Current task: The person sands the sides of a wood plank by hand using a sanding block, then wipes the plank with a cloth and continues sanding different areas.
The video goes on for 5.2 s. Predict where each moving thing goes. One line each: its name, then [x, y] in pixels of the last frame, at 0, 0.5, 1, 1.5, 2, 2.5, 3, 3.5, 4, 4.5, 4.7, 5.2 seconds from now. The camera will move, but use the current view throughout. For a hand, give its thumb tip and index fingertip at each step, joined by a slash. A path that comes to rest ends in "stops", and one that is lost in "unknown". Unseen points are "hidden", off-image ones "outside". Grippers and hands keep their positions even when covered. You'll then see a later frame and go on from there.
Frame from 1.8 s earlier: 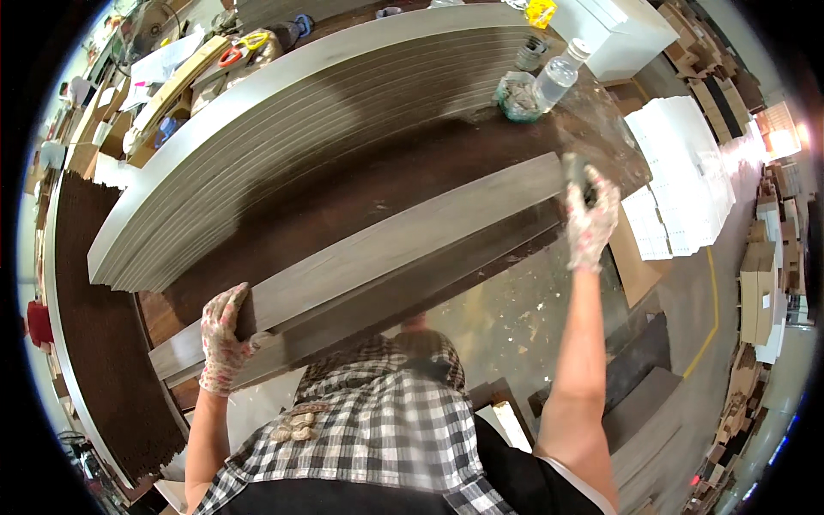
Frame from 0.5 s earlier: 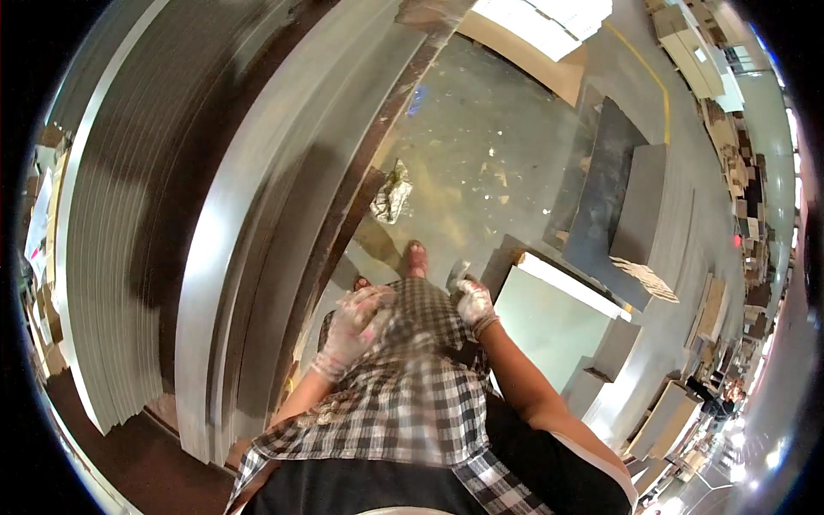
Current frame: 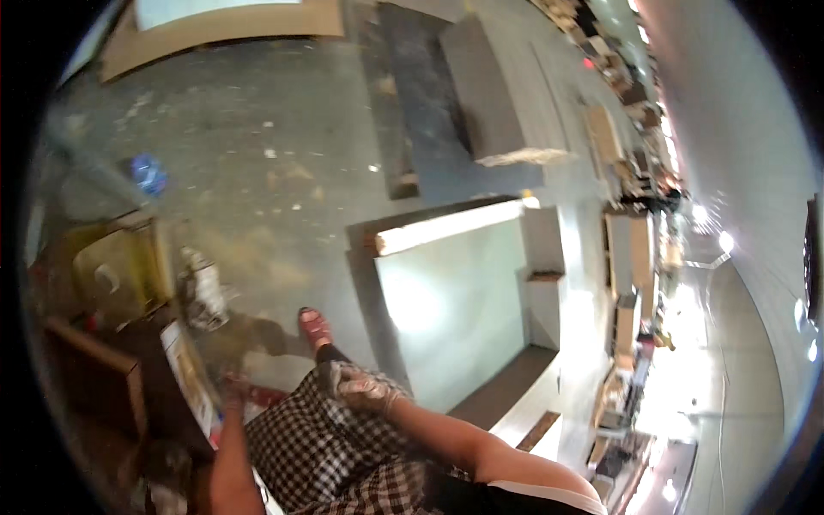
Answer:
dark gray sanding block: [331, 380] [350, 389] [333, 372] [314, 361] [270, 334] [171, 424] hidden hidden hidden hidden hidden hidden
crumpled stained white cloth: [203, 291] [203, 291] [254, 317] [339, 484] [341, 358] [266, 350] hidden hidden hidden hidden hidden hidden
left hand: [242, 371]/[238, 364] [221, 324]/[212, 323] [229, 361]/[233, 347] outside/[333, 506] [340, 505]/[342, 495] outside unknown
right hand: [339, 384]/[326, 371] [360, 396]/[342, 380] [350, 369]/[332, 365] [334, 484]/[288, 468] [292, 314]/[294, 345] [180, 399]/[192, 406] outside unknown

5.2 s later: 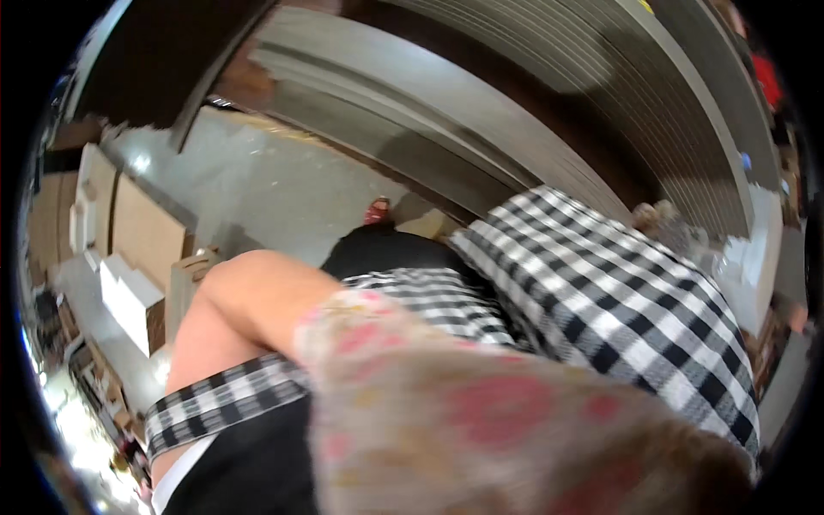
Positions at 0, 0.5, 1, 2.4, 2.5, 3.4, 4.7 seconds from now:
dark gray sanding block: hidden hidden [574, 108] hidden hidden [155, 365] [570, 108]
crumpled stained white cloth: [669, 229] [651, 162] [520, 218] [374, 246] [368, 235] hidden [404, 217]
left hand: [449, 481]/[460, 441] [378, 466]/[383, 423] [371, 210]/[360, 166] [371, 272]/[371, 259] [363, 260]/[362, 247] [299, 224]/[299, 207] [378, 199]/[403, 156]
right hand: [579, 304]/[575, 265] [570, 256]/[558, 212] [544, 140]/[523, 97] [535, 78]/[528, 57] [529, 71]/[523, 51] [138, 380]/[168, 386] [582, 170]/[521, 96]

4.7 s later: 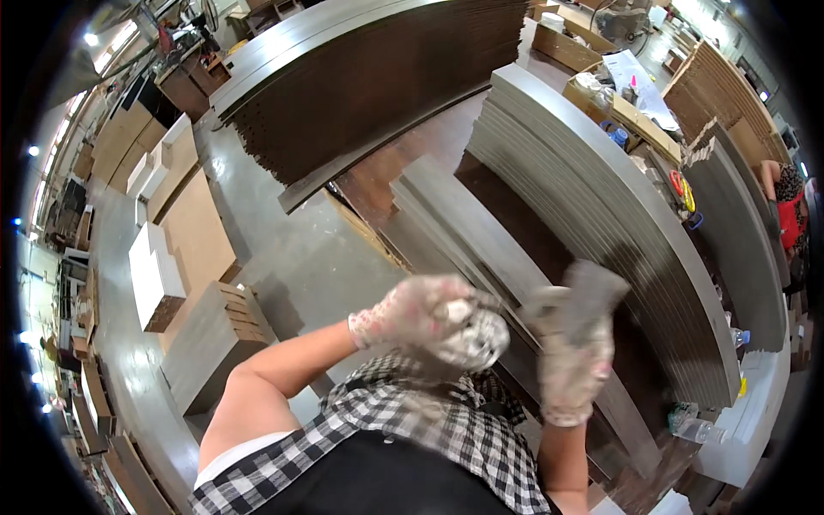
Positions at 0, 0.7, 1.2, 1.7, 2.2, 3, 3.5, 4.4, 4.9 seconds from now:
dark gray sanding block: [590, 296] [608, 322] [563, 232] [598, 327] [683, 463] [624, 346] [560, 305] [415, 179] [441, 152]
crumpled stained white cloth: [466, 340] [386, 145] [530, 218] [583, 313] [666, 460] [591, 336] [464, 247] [475, 265] [476, 270]
long gray wood plank: [525, 281] [525, 281] [525, 281] [525, 281] [566, 353] [514, 307] stops
left hand: [451, 322]/[481, 300] [385, 139]/[386, 135] [497, 235]/[521, 226] [521, 241]/[536, 234] [504, 278]/[533, 252] [509, 319]/[558, 267] [443, 257]/[460, 234] [467, 295]/[481, 268] [470, 294]/[482, 272]
right hand: [585, 334]/[565, 282] [606, 328]/[616, 313] [546, 260]/[598, 253] [577, 330]/[619, 334] [675, 469]/[683, 476] [608, 354]/[637, 349] [553, 323]/[577, 295] [423, 189]/[414, 162] [442, 163]/[442, 141]

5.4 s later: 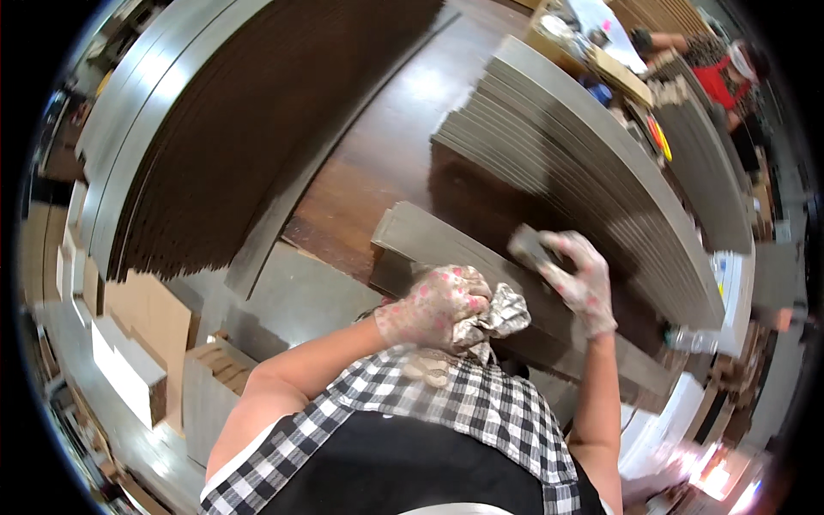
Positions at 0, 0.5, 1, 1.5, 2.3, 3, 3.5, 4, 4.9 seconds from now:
dark gray sanding block: [530, 248] [588, 300] [621, 324] [635, 333] [646, 355] [455, 241] [480, 273] [586, 343] [632, 379]
crumpled stained white cloth: [493, 315] [481, 316] [487, 318] [564, 350] [548, 351] [458, 316] [455, 323] [582, 368] [543, 328]
left hand: [484, 333]/[481, 313] [478, 328]/[472, 315] [478, 328]/[480, 312] [553, 358]/[576, 340] [539, 358]/[550, 337] [460, 314]/[473, 295] [452, 320]/[453, 297] [572, 371]/[585, 360] [539, 325]/[554, 297]
right hand: [538, 267]/[542, 239] [584, 312]/[596, 294] [618, 324]/[629, 321] [631, 337]/[638, 333] [643, 357]/[655, 351] [464, 259]/[460, 238] [494, 295]/[489, 277] [573, 360]/[588, 352] [618, 386]/[640, 380]

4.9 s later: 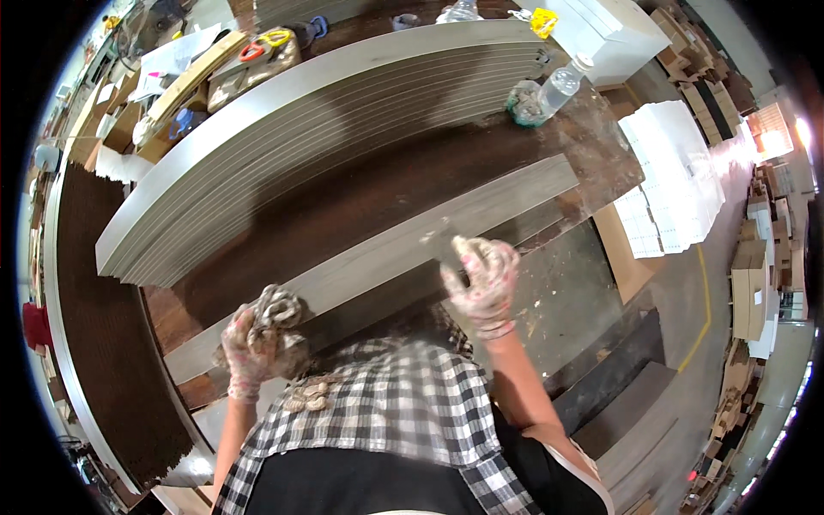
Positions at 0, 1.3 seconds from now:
dark gray sanding block: [447, 247] [270, 326]
crumpled stained white cloth: [279, 324] [241, 341]
left hand: [270, 328]/[251, 308] [225, 341]/[214, 325]
right hand: [442, 269]/[455, 239] [289, 341]/[272, 326]

